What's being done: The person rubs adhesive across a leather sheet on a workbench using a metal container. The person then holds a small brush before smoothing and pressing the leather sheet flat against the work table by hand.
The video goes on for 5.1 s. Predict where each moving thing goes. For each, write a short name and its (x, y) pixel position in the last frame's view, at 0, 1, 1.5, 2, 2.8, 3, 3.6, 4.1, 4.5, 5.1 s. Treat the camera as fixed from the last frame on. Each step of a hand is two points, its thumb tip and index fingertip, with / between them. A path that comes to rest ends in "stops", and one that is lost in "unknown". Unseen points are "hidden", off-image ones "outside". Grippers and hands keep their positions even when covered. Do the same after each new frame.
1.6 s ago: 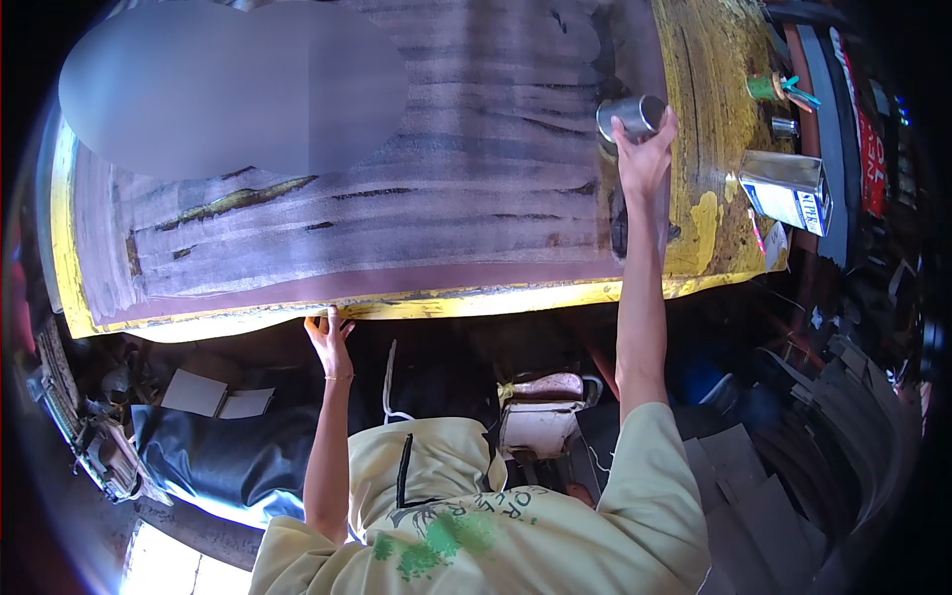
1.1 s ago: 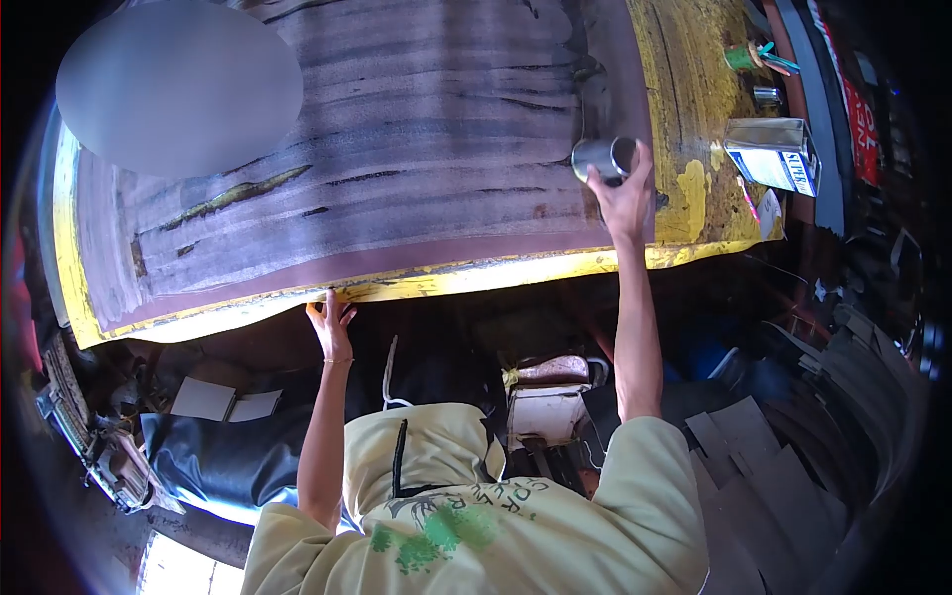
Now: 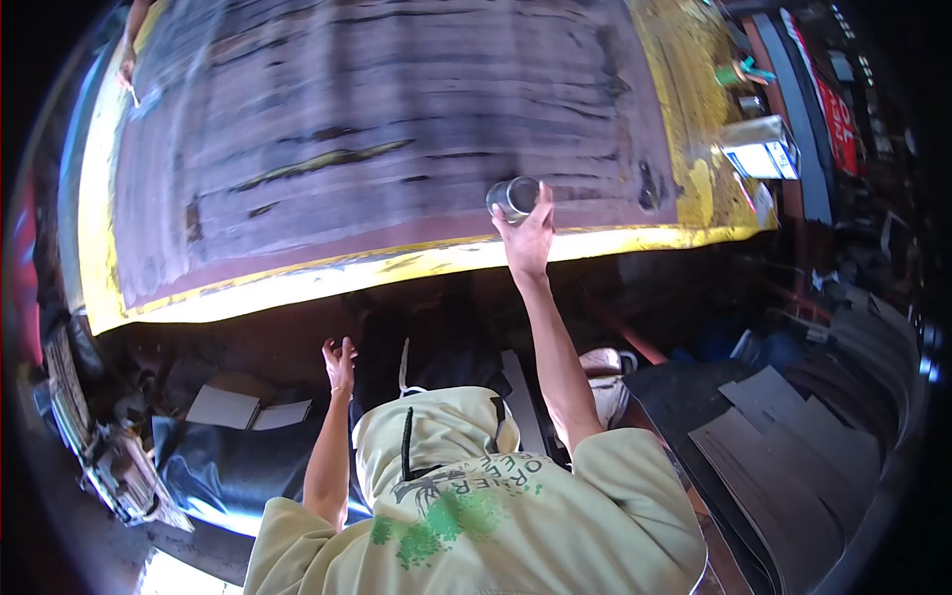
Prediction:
small round metal can: (513, 199) (295, 231) (199, 258) (155, 273) (138, 281) (138, 281) (126, 288) (123, 289) (114, 291) (104, 300)
left hand: (346, 338)/(334, 336) (279, 351)/(276, 348) (236, 369)/(236, 367) (195, 367)/(198, 365) (170, 361)/(173, 358) (168, 361)/(171, 358) (150, 345)/(155, 340) (128, 328)/(130, 327) (128, 310)/(131, 323) (120, 323)/(119, 321)
right hand: (499, 208)/(544, 183) (291, 242)/(306, 205) (203, 269)/(193, 233) (161, 281)/(146, 253) (141, 285)/(132, 263) (142, 285)/(132, 263) (131, 293)/(120, 273) (130, 293)/(116, 274) (121, 297)/(105, 280) (110, 306)/(96, 288)

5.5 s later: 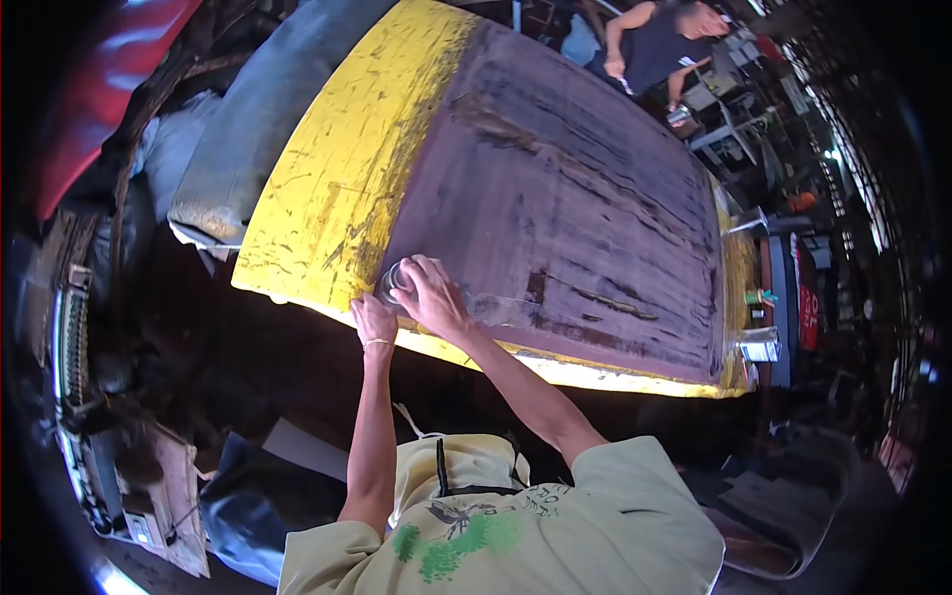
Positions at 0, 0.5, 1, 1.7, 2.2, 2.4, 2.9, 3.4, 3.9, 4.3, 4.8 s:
left hand: (382, 303)/(372, 300) (380, 295)/(377, 297) (375, 293)/(375, 293) (417, 304)/(389, 267) (423, 292)/(389, 266) (416, 292)/(384, 265) (412, 291)/(380, 267) (416, 291)/(384, 266) (408, 291)/(375, 268) (422, 298)/(381, 270) (452, 346)/(441, 334)
right hand: (400, 292)/(409, 263) (398, 292)/(409, 271) (405, 287)/(419, 266) (391, 295)/(410, 258) (501, 325)/(524, 297) (622, 370)/(643, 360) (656, 406)/(679, 402) (669, 408)/(683, 400) (645, 405)/(655, 394) (591, 424)/(598, 413) (549, 413)/(551, 402)

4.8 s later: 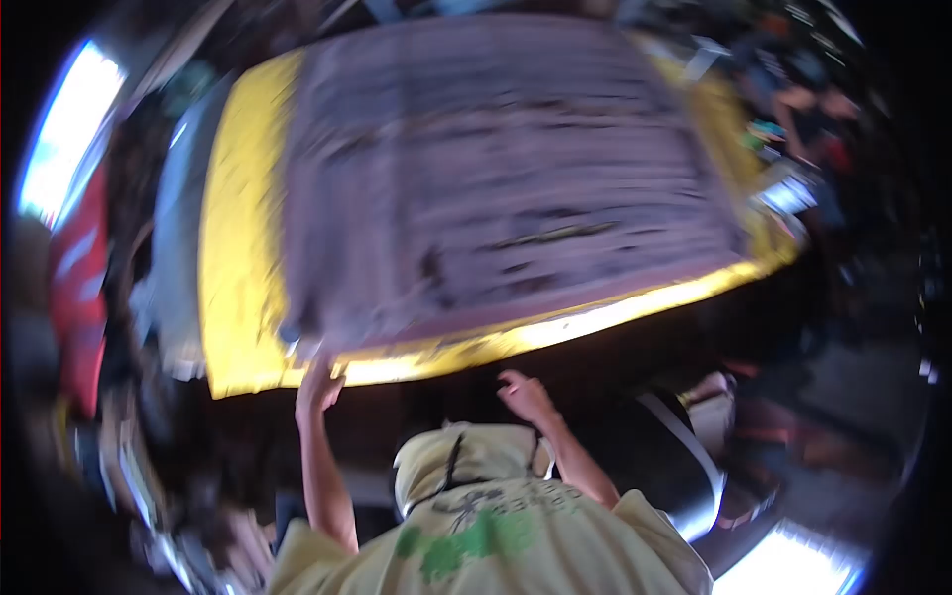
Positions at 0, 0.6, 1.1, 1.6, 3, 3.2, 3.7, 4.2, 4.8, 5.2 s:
left hand: (344, 374)/(336, 367) (291, 335)/(282, 327) (320, 384)/(310, 363) (375, 426)/(370, 423) (288, 352)/(291, 343) (278, 347)/(270, 327) (303, 344)/(292, 311) (305, 346)/(294, 310) (290, 356)/(293, 354) (297, 355)/(300, 359)
right hand: (504, 392)/(506, 378) (508, 439)/(511, 435) (496, 442)/(499, 436) (503, 426)/(505, 423) (360, 374)/(350, 346) (340, 366)/(331, 337) (390, 385)/(386, 374) (421, 394)/(419, 383) (338, 352)/(331, 332) (304, 358)/(281, 332)

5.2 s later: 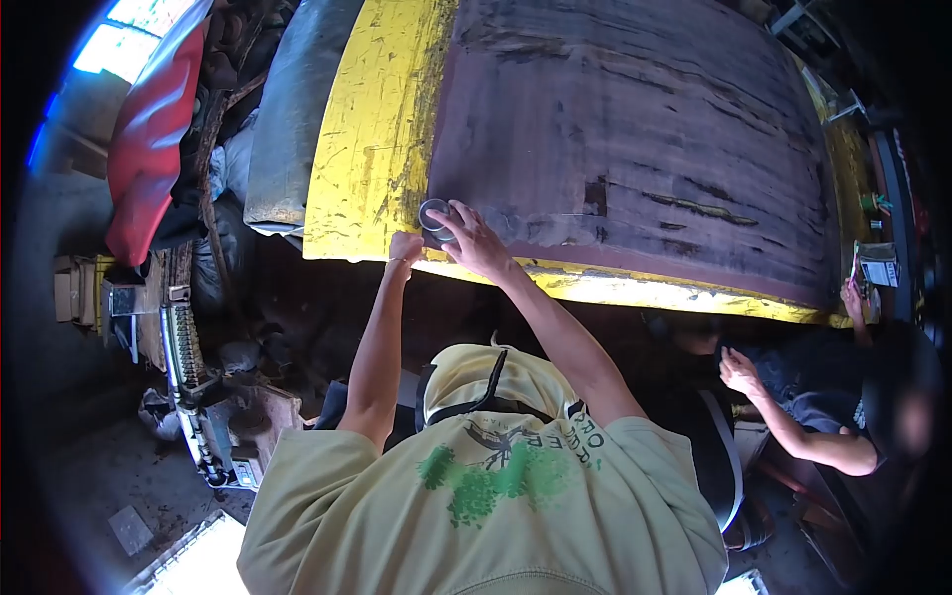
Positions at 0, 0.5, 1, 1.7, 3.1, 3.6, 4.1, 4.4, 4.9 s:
small round metal can: (437, 219) (434, 217) (446, 222) (494, 209) (492, 207) (492, 206) (488, 209) stops
left hand: (420, 241)/(422, 246) (420, 243)/(421, 243) (421, 244)/(420, 246) (421, 242)/(424, 245) (442, 226)/(440, 225) (443, 214)/(448, 216) (418, 224)/(437, 213) (424, 217)/(447, 203) (415, 226)/(426, 223)
right hand: (446, 245)/(433, 211) (437, 239)/(433, 209) (446, 235)/(437, 208) (479, 218)/(481, 190) stops

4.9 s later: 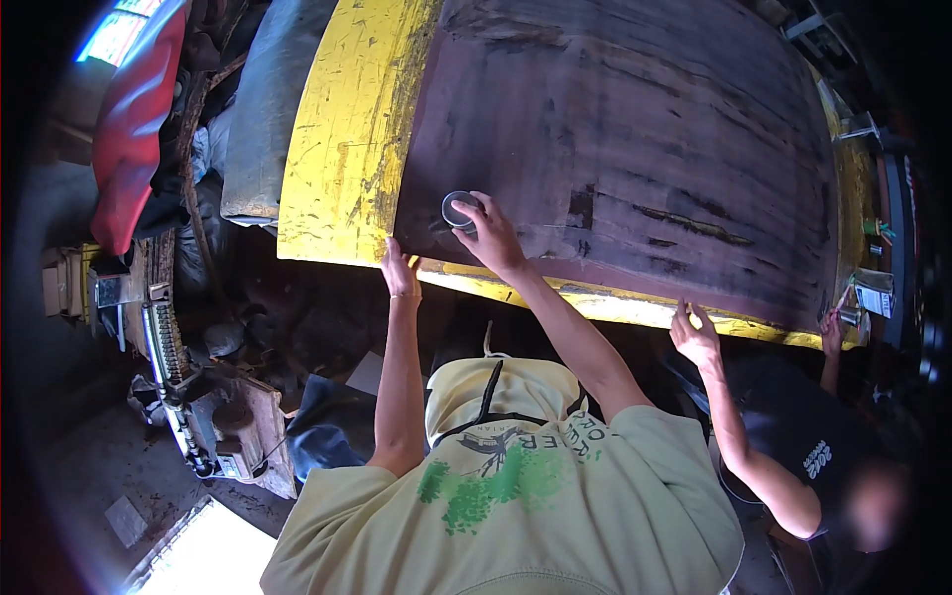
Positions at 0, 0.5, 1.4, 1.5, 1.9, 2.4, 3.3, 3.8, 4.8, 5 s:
small round metal can: (461, 210) (460, 209) (454, 201) (452, 200) (432, 190) (426, 190) (353, 38) (540, 235) (718, 322) (713, 341)
large purple-brown leather sheet: (640, 134) (657, 124) stops
left hand: (386, 235)/(399, 229) (386, 241)/(379, 236) (447, 194)/(437, 167) (444, 188)/(437, 163) (416, 167)/(420, 156) (407, 166)/(414, 158) (341, 37)/(376, 15) (517, 199)/(550, 202) (702, 319)/(714, 327) (687, 361)/(697, 340)
right hand: (458, 231)/(461, 203) (455, 230)/(459, 201) (562, 314)/(579, 299) (560, 315)/(577, 300) (568, 314)/(580, 302) (572, 317)/(582, 305) (573, 319)/(580, 308) (575, 335)/(581, 328) (703, 368)/(716, 347) (684, 374)/(709, 350)

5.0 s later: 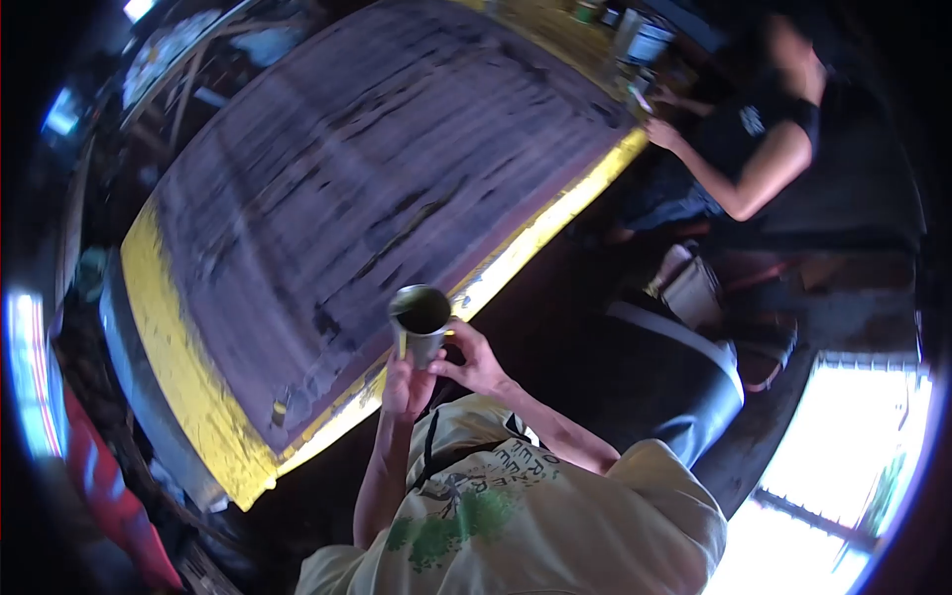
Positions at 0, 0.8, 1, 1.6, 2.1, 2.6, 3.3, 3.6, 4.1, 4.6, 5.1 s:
small round metal can: (419, 321) (346, 373) (355, 344) (515, 218) (588, 179) (646, 95) (624, 76) stops
small pink-handled brush: hidden hidden hidden (660, 72) (660, 72) (660, 72) (660, 72) (658, 73) (677, 83) (662, 79) (564, 116)
left hand: (397, 366)/(420, 330) (372, 408)/(357, 373) (383, 377)/(350, 331) (541, 248)/(509, 218) (593, 206)/(548, 168) (557, 186)/(555, 193) (549, 219)/(550, 225) (540, 238)/(543, 245) (542, 226)/(542, 235) (568, 200)/(561, 205) (556, 126)/(542, 129)
right hand: (430, 367)/(432, 326) (415, 373)/(412, 366) (457, 339)/(452, 336) (534, 250)/(529, 212) (574, 209)/(579, 185) (635, 104)/(648, 101) (635, 88)/(640, 73) (661, 74)/(657, 66) (676, 79)/(674, 79) (666, 82)/(656, 80) (581, 121)/(573, 128)

